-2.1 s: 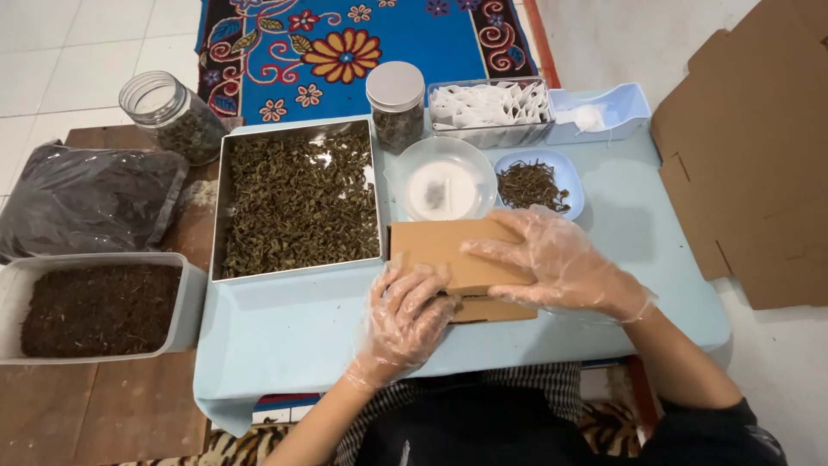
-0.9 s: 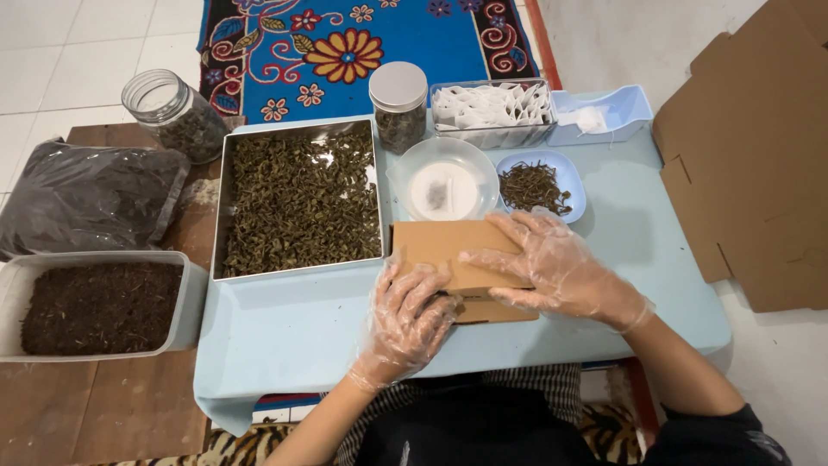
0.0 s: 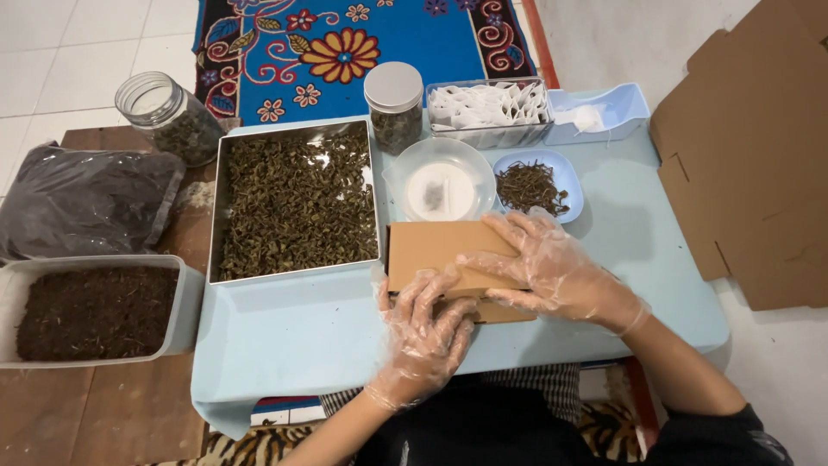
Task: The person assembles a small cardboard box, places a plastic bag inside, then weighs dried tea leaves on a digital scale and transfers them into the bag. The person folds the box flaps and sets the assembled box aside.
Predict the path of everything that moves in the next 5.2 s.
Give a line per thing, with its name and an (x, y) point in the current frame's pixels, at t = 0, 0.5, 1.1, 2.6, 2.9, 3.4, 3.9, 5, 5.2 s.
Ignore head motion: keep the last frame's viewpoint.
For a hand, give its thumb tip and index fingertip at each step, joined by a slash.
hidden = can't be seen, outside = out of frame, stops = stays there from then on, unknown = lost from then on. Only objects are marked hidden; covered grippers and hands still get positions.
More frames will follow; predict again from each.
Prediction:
left hand: (470, 320)/(470, 302) (473, 321)/(471, 304) (471, 326)/(465, 303) (438, 315)/(435, 293) (433, 316)/(436, 302) (440, 318)/(448, 297) (444, 315)/(458, 298) (447, 303)/(452, 292) (448, 306)/(454, 289)
right hand: (487, 290)/(459, 254) (489, 293)/(457, 262) (488, 298)/(461, 265) (467, 292)/(426, 261) (467, 291)/(428, 260) (467, 290)/(430, 257) (466, 294)/(430, 256) (465, 297)/(426, 266) (467, 298)/(426, 270)

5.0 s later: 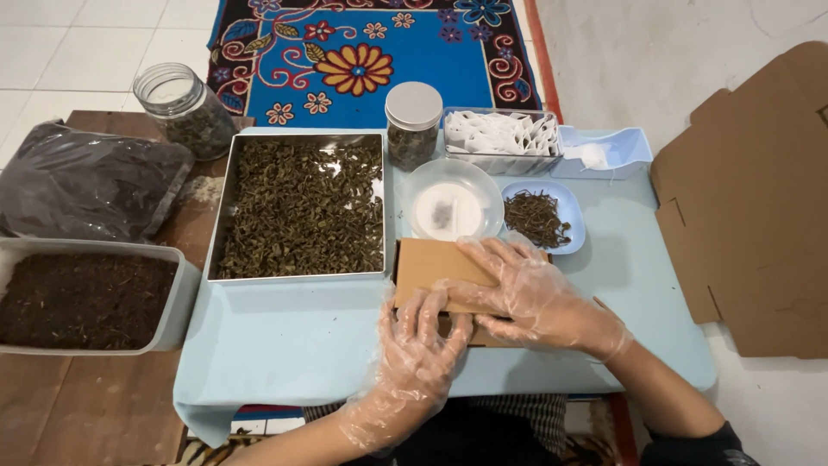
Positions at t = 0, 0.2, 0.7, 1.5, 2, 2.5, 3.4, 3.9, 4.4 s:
small brown cardboard box: (471, 277) (472, 278) (472, 280) (472, 277) (470, 278) (471, 278) (477, 287) (475, 307) (486, 312)
left hand: (455, 323)/(464, 312) (454, 325)/(463, 309) (456, 345)/(453, 312) (445, 325)/(447, 291) (438, 333)/(445, 257) (439, 332)/(447, 263) (438, 335)/(445, 262) (444, 353)/(448, 281) (444, 366)/(417, 267)
right hand: (473, 318)/(438, 283) (475, 319)/(437, 287) (471, 327)/(444, 284) (459, 316)/(446, 286) (460, 317)/(443, 278) (458, 317)/(427, 287) (474, 354)/(469, 298) (523, 340)/(503, 261) (498, 356)/(476, 288)

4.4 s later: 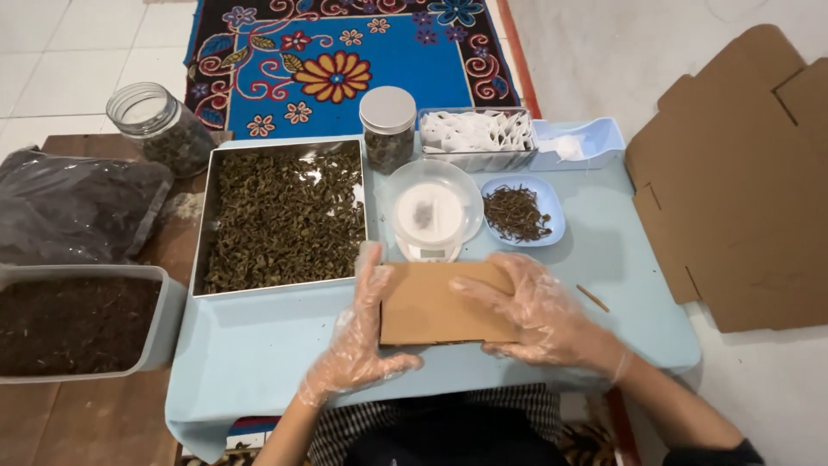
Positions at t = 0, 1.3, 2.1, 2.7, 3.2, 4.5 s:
small brown cardboard box: (449, 303) (619, 218) (633, 225) stops
small brown cardboard box: hidden (453, 307) (450, 307) (537, 240) (648, 201) (654, 206)
left hand: (424, 361)/(390, 266) (416, 348)/(411, 301) (416, 348)/(408, 299) (366, 350)/(366, 284) (373, 338)/(371, 283) (635, 301)/(654, 232)
right hand: (479, 348)/(454, 283) (600, 237)/(634, 213) (476, 362)/(453, 291) (533, 296)/(591, 236) (635, 221)/(644, 191) (776, 150)/outside

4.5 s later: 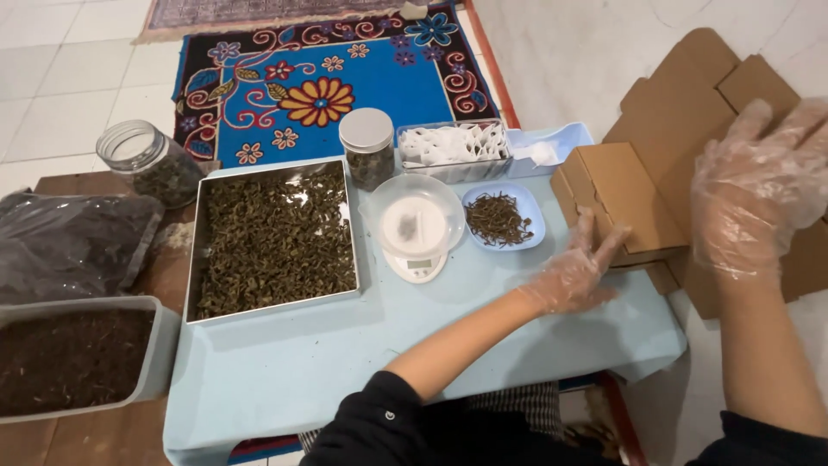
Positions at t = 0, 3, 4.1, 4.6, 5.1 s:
die-cut cardboard box blank: (705, 168) (653, 176) (395, 275) stops
left hand: (616, 295)/(626, 226) (592, 329)/(585, 337) (329, 364)/(328, 348) (329, 356)/(333, 344) (332, 365)/(330, 349)
right hand: (724, 142)/(774, 113) (812, 247)/outside (773, 321)/(823, 355) (779, 303)/(778, 318) outside/(816, 333)

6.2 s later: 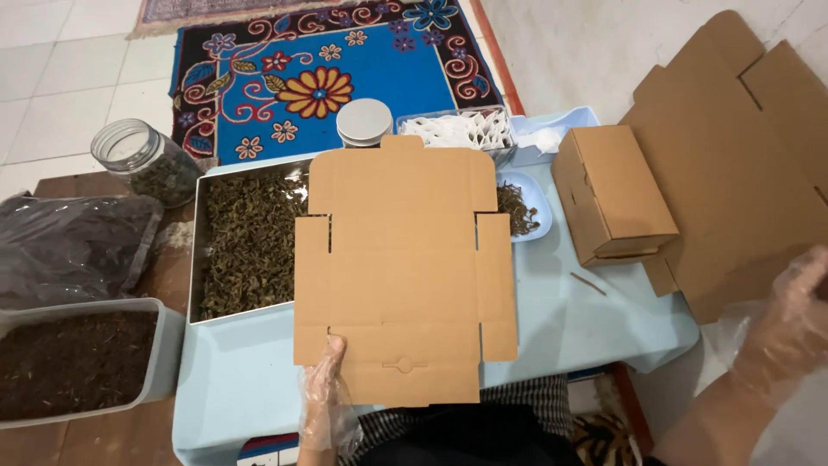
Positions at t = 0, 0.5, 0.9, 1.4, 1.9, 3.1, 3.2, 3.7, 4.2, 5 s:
die-cut cardboard box blank: (404, 272) (404, 271) (403, 272) (413, 252) (419, 287) (434, 296) (438, 287) (437, 289) (437, 292) (442, 295)
flat brown cardboard sheets: (734, 175) (706, 176) stops
left hand: (331, 356)/(337, 339) (340, 342)/(340, 333) (341, 351)/(335, 339) (366, 375)/(369, 350) (347, 341)/(321, 306) (348, 337)/(302, 289) (353, 339)/(317, 299) (377, 345)/(330, 310) (391, 330)/(351, 287) (411, 336)/(384, 285)
right hand: outside/(818, 278) (565, 237)/(560, 207) (589, 241)/(605, 204) (504, 299)/(527, 252) (520, 299)/(527, 259) (594, 294)/(579, 244) (543, 318)/(547, 259) (519, 311)/(514, 278) (517, 327)/(517, 309) (515, 304)/(505, 275)

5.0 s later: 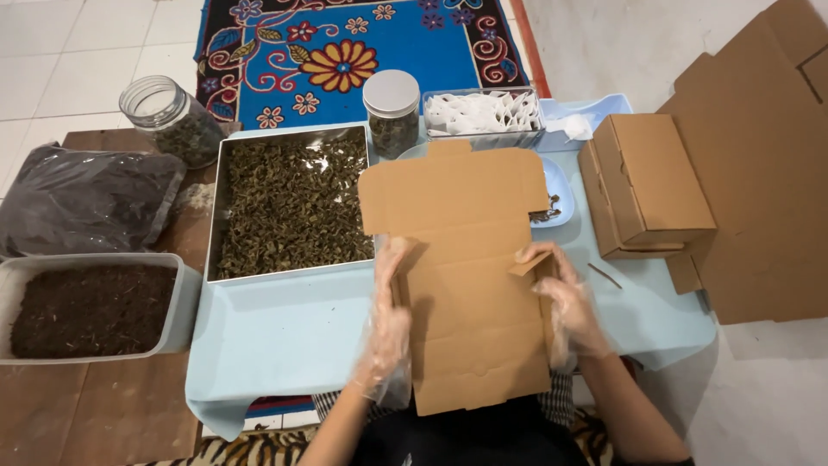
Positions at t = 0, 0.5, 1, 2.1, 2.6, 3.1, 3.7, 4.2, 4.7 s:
die-cut cardboard box blank: (464, 276) (470, 286) (456, 299) (471, 297) (478, 289) (477, 276) (469, 290) (474, 303) (470, 281)
left hand: (432, 313)/(408, 261) (452, 380)/(451, 313) (392, 322)/(372, 292) (417, 402)/(428, 315) (408, 336)/(437, 320) (436, 395)/(428, 298) (396, 378)/(408, 290) (420, 389)/(410, 300) (426, 361)/(416, 315)
right hand: (537, 292)/(528, 261) (549, 280)/(532, 260) (595, 381)/(569, 259) (544, 309)/(554, 266) (541, 302)/(555, 262) (532, 303)/(543, 265) (531, 319)/(532, 276) (553, 346)/(543, 275) (538, 380)/(540, 277)

